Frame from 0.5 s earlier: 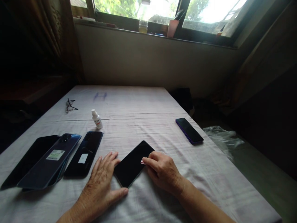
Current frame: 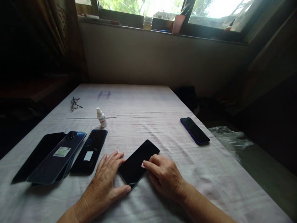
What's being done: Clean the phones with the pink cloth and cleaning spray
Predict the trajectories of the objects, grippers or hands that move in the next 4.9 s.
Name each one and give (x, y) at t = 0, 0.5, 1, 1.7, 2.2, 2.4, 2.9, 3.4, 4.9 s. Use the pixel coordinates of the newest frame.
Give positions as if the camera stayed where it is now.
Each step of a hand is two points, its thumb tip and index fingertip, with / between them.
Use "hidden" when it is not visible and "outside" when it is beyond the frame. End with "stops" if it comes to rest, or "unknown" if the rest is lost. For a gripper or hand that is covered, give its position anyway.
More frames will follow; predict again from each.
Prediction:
small pink cloth: (143, 165) (146, 158) (141, 159) (149, 151) (145, 153) (145, 151) (144, 147) (133, 153) (139, 154)
right hand: (151, 166)/(144, 164) (149, 159)/(146, 159) (149, 161)/(141, 159) (155, 155)/(147, 151) (149, 154)/(144, 154) (148, 154)/(143, 152) (148, 150)/(143, 148) (136, 157)/(132, 155) (142, 157)/(138, 155)

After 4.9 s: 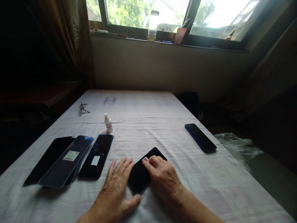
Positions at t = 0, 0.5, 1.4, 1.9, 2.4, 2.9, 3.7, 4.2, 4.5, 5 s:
small pink cloth: (145, 160) (159, 153) (159, 156) (146, 174) (159, 162) (151, 175) (159, 164) (156, 166) (163, 158) (159, 158)
right hand: (148, 164)/(144, 161) (162, 158)/(157, 154) (163, 160)/(157, 157) (151, 180)/(143, 176) (164, 166)/(156, 162) (155, 178)/(147, 178) (165, 168)/(156, 164) (162, 170)/(153, 166) (168, 163)/(160, 157) (165, 163)/(157, 159)

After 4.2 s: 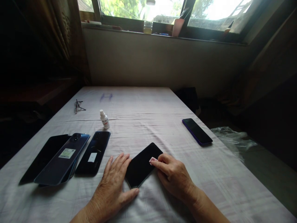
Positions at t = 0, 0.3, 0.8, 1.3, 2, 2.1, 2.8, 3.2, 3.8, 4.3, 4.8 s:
small pink cloth: (153, 160) (160, 152) (156, 152) (148, 156) (152, 148) (153, 145) (148, 146) (139, 155) (144, 167) (136, 165) (137, 170)
right hand: (159, 164)/(150, 161) (165, 158)/(157, 152) (162, 158)/(154, 153) (151, 159)/(146, 156) (156, 150)/(150, 148) (157, 149)/(151, 146) (151, 149)/(146, 147) (141, 158)/(137, 156) (148, 170)/(143, 168) (139, 167)/(135, 165) (140, 172)/(136, 170)

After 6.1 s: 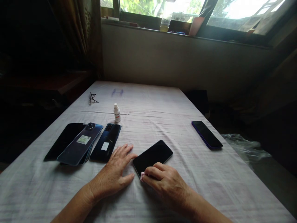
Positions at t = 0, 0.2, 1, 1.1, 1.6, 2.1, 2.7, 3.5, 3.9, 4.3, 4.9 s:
black smartphone with pale edge: (152, 159) (152, 160) (153, 155) (153, 154) (151, 150) (151, 153) (152, 160) (149, 157) (150, 156) (150, 158) (150, 160)
small pink cloth: (142, 176) (146, 179) (160, 154) (156, 154) (144, 158) (166, 139) (167, 143) (167, 156) (163, 149) (164, 154) (167, 149)
left hand: (128, 173)/(137, 157) (132, 176)/(140, 155) (144, 170)/(146, 159) (145, 170)/(146, 159) (141, 165)/(143, 157) (143, 168)/(145, 157) (133, 172)/(139, 151) (133, 168)/(136, 147) (137, 169)/(136, 147) (136, 167)/(139, 148) (134, 166)/(139, 148)
right hand: (145, 179)/(141, 178) (150, 181)/(145, 180) (168, 159)/(158, 154) (164, 159)/(155, 154) (151, 162)/(142, 158) (174, 143)/(165, 138) (172, 147)/(166, 144) (167, 158)/(165, 159) (165, 150)/(162, 152) (170, 157)/(162, 156) (172, 150)/(164, 150)

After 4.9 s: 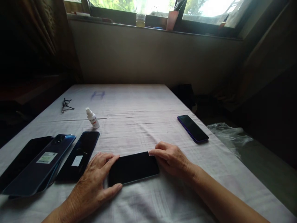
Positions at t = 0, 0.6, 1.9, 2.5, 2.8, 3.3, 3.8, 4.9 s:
small pink cloth: (151, 153) (152, 154) (143, 163) (142, 161) (144, 179) (148, 147) (134, 152) (129, 166)
left hand: (115, 180)/(119, 157) (114, 181)/(120, 158) (115, 182)/(120, 159) (115, 181)/(120, 159) (116, 181)/(119, 159) (124, 194)/(125, 173) (118, 189)/(125, 179) (117, 189)/(126, 178)
right hand: (156, 153)/(148, 154) (158, 156)/(150, 157) (150, 163)/(142, 165) (148, 160)/(141, 162) (150, 175)/(144, 181) (150, 148)/(145, 148) (138, 153)/(133, 153) (134, 164)/(129, 165)

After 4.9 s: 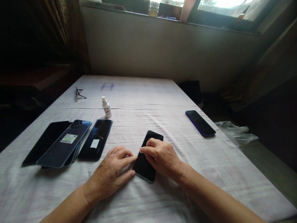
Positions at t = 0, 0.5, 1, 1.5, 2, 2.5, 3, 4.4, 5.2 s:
small pink cloth: (141, 151) (144, 149) (151, 141) (156, 143) (159, 148) (157, 163) (155, 162) (145, 165) (138, 160)
left hand: (132, 168)/(140, 160) (132, 168)/(139, 159) (132, 169)/(140, 158) (131, 169)/(139, 158) (131, 169)/(139, 158) (131, 169)/(140, 158) (132, 169)/(140, 158) (132, 169)/(138, 161) (131, 169)/(133, 160)
right hand: (146, 149)/(141, 150) (149, 151)/(142, 150) (156, 143)/(150, 142) (158, 145)/(154, 145) (162, 151)/(158, 152) (164, 162)/(158, 166) (159, 162)/(155, 165) (150, 163)/(144, 166) (142, 159)/(139, 161)

